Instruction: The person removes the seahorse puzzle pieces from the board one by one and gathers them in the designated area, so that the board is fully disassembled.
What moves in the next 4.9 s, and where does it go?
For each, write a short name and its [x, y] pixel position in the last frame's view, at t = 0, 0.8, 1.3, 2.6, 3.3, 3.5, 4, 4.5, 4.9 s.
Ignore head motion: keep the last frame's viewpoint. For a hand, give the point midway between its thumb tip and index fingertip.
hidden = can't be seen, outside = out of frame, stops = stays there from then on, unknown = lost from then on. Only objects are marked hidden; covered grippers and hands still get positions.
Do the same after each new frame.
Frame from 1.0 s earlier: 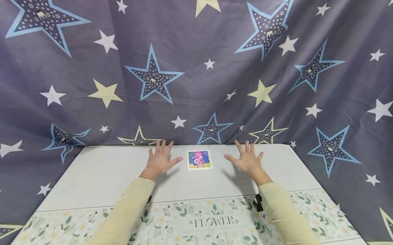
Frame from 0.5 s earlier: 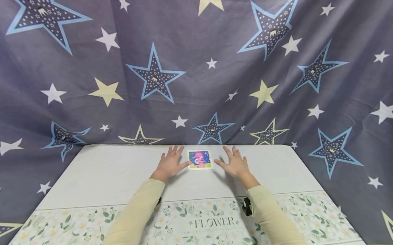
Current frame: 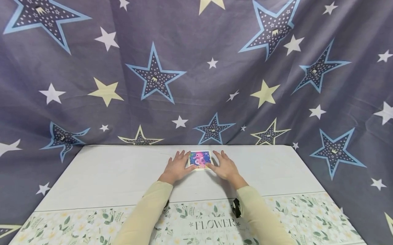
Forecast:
seahorse puzzle board: [200, 160] [199, 160] [199, 160] [200, 173] [201, 185] [202, 188] stops
blue corner puzzle piece: [206, 154] [205, 155] [206, 155] [206, 167] [209, 177] [209, 180] stops
pink seahorse head puzzle piece: [200, 155] [199, 155] [199, 155] [200, 167] [201, 178] [202, 180] stops
left hand: [189, 158] [189, 159] [189, 161] [188, 176] unknown
right hand: [207, 156] [202, 159] [200, 160] [201, 175] [202, 188] [203, 190] [203, 191] [204, 192] [207, 183]

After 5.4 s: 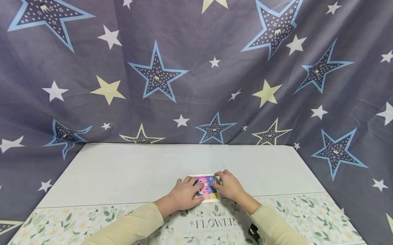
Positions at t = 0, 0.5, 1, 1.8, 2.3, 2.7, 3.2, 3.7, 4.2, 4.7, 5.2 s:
right hand: [209, 179] [208, 179] [207, 179] [208, 178] [208, 178] [207, 178] [208, 176] [208, 176] [208, 175] [210, 173] [214, 171]

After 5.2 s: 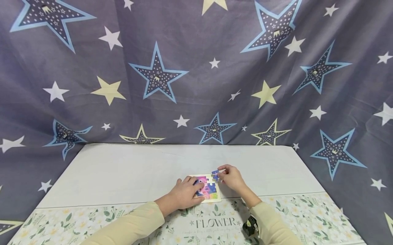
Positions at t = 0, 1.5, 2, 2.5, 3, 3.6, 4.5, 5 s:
blue corner puzzle piece: [216, 175] [241, 170] [250, 168] [255, 170] [258, 170] [260, 171] stops
right hand: [214, 171] [240, 166] [249, 165] [254, 166] [258, 167] [260, 168] stops

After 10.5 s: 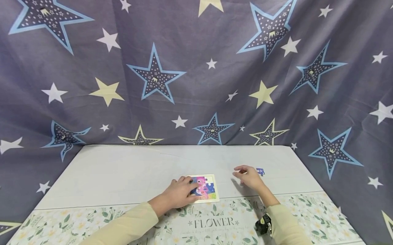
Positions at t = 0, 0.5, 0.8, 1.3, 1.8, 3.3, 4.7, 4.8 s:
right hand: [230, 171] [220, 173] [215, 175] [208, 177] [204, 178] [201, 182] stops

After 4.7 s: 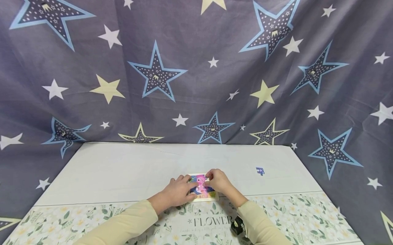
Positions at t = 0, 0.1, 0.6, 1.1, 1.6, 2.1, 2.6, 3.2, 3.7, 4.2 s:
right hand: [201, 180] [201, 180] [201, 180] [202, 177] [200, 175] [200, 174] [199, 175] [200, 173] [203, 173] [207, 172]

